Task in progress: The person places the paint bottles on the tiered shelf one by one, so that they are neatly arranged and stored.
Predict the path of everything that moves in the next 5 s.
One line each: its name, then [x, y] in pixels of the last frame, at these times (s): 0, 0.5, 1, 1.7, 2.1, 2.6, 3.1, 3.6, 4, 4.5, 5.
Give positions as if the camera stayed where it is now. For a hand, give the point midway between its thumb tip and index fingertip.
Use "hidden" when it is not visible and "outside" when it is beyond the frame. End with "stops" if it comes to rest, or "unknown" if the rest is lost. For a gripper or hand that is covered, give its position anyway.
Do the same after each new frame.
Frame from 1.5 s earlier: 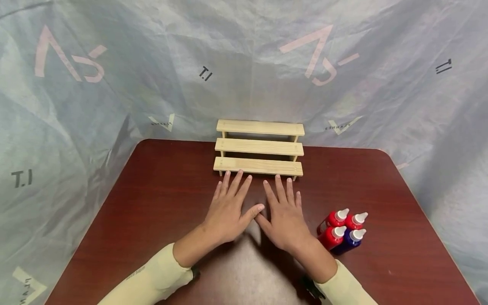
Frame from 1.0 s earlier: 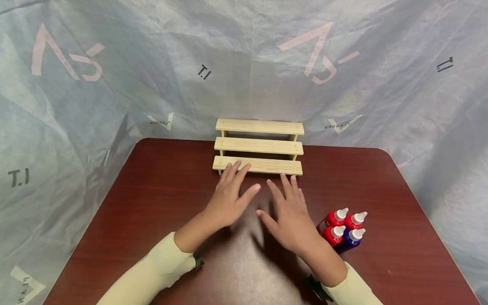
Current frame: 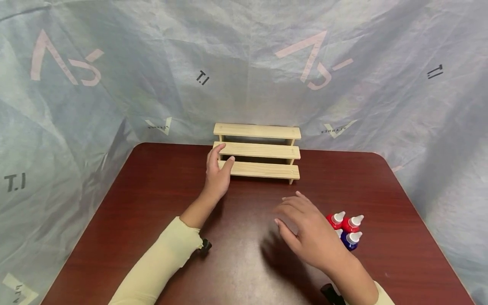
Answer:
red paint bottle with white nozzle: [348, 225] [348, 225] [348, 225] [348, 225] [348, 225] [348, 225] [349, 223] [348, 221] [349, 218] [344, 209] [338, 201]
left hand: [232, 150] [218, 142] [210, 138] [215, 137] [220, 139] stops
right hand: [278, 218] [309, 210] [333, 207] [347, 213] [352, 212] [353, 217] [346, 222] [345, 218] [347, 214] [343, 203] [339, 192]

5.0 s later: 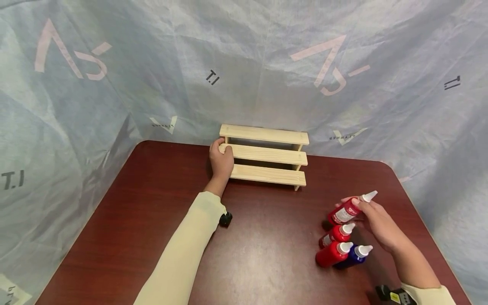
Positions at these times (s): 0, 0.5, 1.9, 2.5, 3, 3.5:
red paint bottle with white nozzle: [348, 211] [341, 204] [326, 179] [322, 172] [322, 165] [322, 156]
right hand: [349, 201] [342, 193] [331, 166] [329, 160] [331, 152] [327, 149]

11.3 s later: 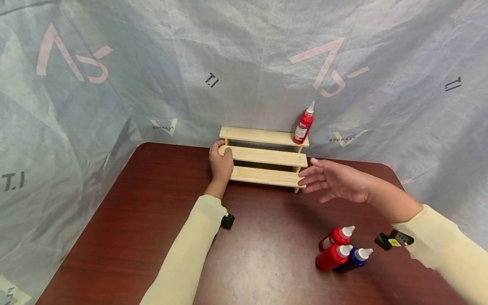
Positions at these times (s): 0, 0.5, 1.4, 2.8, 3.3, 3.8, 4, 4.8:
red paint bottle with white nozzle: [335, 238] [335, 238] [335, 238] [333, 239] [325, 230] [311, 217] [307, 213] [305, 183]
right hand: [308, 170] [305, 189] [313, 221] [335, 242] [328, 231] [315, 212] [313, 206] [312, 175]

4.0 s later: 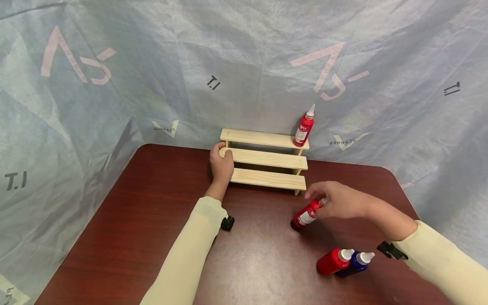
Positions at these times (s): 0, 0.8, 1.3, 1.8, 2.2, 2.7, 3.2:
red paint bottle with white nozzle: [307, 215] [305, 185] [302, 181] [309, 174] [304, 173] [300, 172] [293, 164]
right hand: [313, 208] [312, 177] [311, 170] [312, 159] [310, 156] [306, 152] [298, 149]

